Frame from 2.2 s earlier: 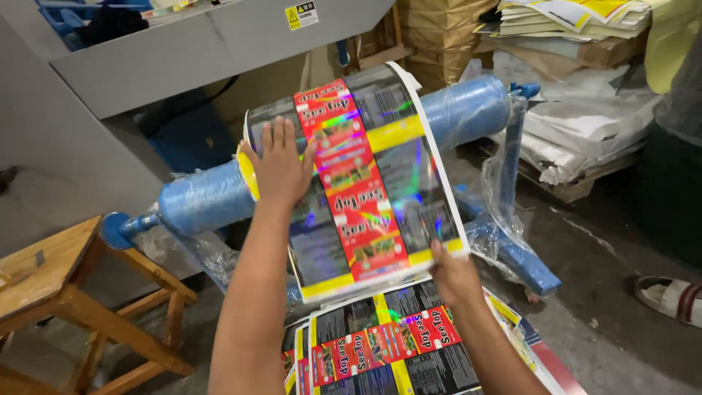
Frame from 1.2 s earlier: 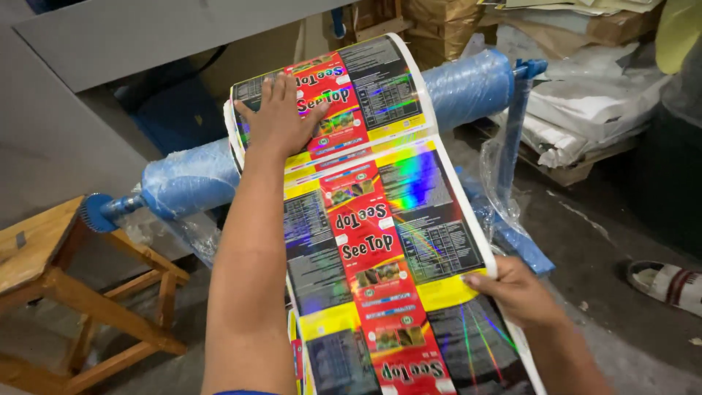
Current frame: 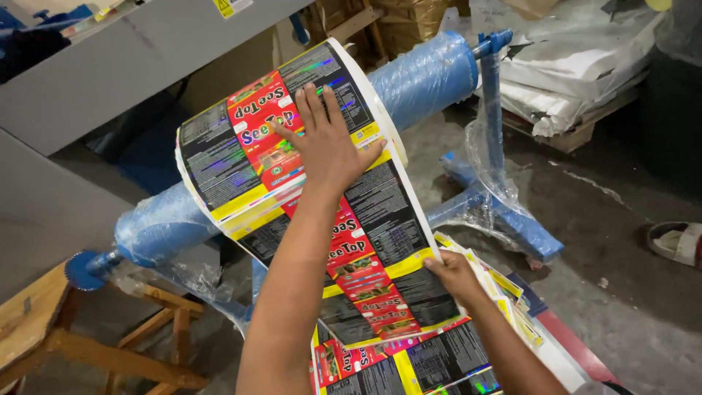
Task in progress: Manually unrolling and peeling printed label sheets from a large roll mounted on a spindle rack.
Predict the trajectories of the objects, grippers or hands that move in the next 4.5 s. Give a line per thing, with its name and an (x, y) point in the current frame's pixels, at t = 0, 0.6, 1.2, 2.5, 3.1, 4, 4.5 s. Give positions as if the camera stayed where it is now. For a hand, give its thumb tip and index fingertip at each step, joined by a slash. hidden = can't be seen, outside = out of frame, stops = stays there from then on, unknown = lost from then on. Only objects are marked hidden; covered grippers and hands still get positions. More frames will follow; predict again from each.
large roll of printed labels: (287, 137) (286, 145) (282, 143) (263, 100) (277, 122) (280, 130) (272, 142)
printed SeeTop label sheet: (360, 272) (427, 351) (396, 337) (396, 337) (396, 337) (396, 337) hidden
printed SeeTop label sheet: hidden hidden hidden (341, 242) (371, 311) (353, 249) (396, 325)
left hand: (383, 142)/(323, 88) (318, 131)/(274, 100) (266, 139)/(219, 121) (251, 128)/(218, 106) (260, 122)/(231, 101) (380, 122)/(318, 70) (352, 116)/(296, 70)
right hand: (425, 263)/(422, 265) (431, 284)/(426, 274) (386, 209)/(381, 198) (486, 303)/(452, 285) (449, 261)/(441, 257) (427, 251)/(419, 252) (450, 292)/(447, 290)

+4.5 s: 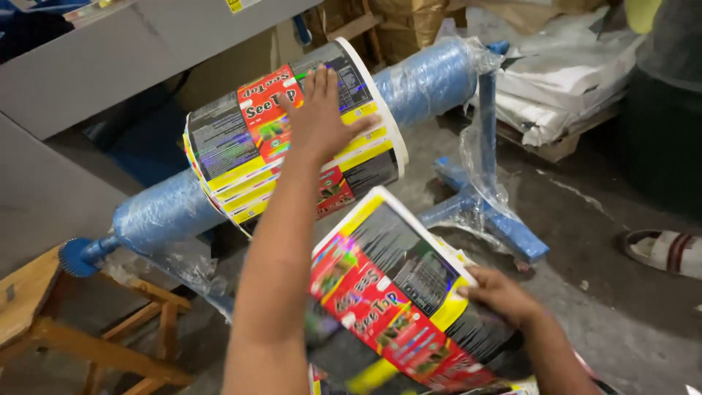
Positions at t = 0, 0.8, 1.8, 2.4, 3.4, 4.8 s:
large roll of printed labels: (294, 137) (298, 137) (292, 127) (283, 109) (302, 125) (311, 126)
printed SeeTop label sheet: (400, 324) (388, 339) stops
printed SeeTop label sheet: hidden hidden (303, 167) (315, 184) (357, 274) (363, 259)
left hand: (373, 117)/(322, 70) (286, 128)/(240, 108) (306, 181)/(275, 174) (278, 136)/(253, 128) (292, 112)/(257, 90) (397, 135)/(346, 84)
right hand: (455, 294)/(451, 292) (406, 181)/(404, 167) (404, 186)/(407, 177) (411, 218)/(407, 217) (428, 240)/(413, 227) (422, 246)/(417, 247)

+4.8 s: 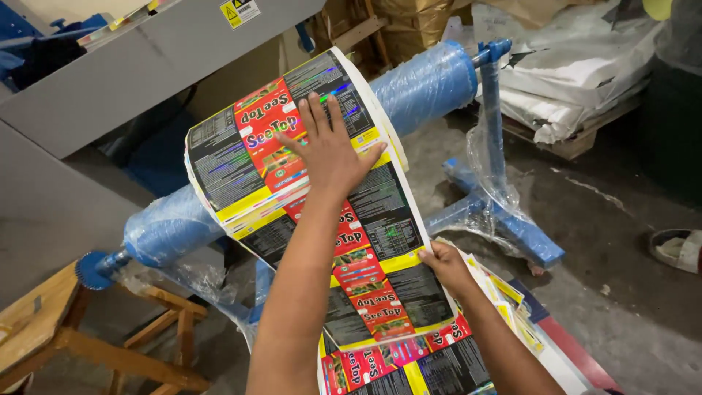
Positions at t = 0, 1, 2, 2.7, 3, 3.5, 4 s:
large roll of printed labels: (294, 140) (295, 147) (278, 142) (282, 100) (284, 119) stops
printed SeeTop label sheet: (358, 269) (394, 337) (382, 357) (382, 357) (382, 357) hidden hidden
printed SeeTop label sheet: hidden hidden (296, 167) (332, 218) (331, 220) (352, 278) (358, 279)
left hand: (382, 144)/(327, 96) (264, 150)/(220, 127) (282, 198)/(234, 175) (254, 132)/(223, 110) (255, 126)/(221, 107) (254, 125)/(229, 111) (300, 113)/(266, 109)
right hand: (418, 252)/(412, 253) (371, 287)/(368, 280) (393, 174)/(395, 171) (433, 308)/(424, 301) (392, 226)/(389, 217) (448, 262)/(434, 251) (450, 281)/(440, 272)

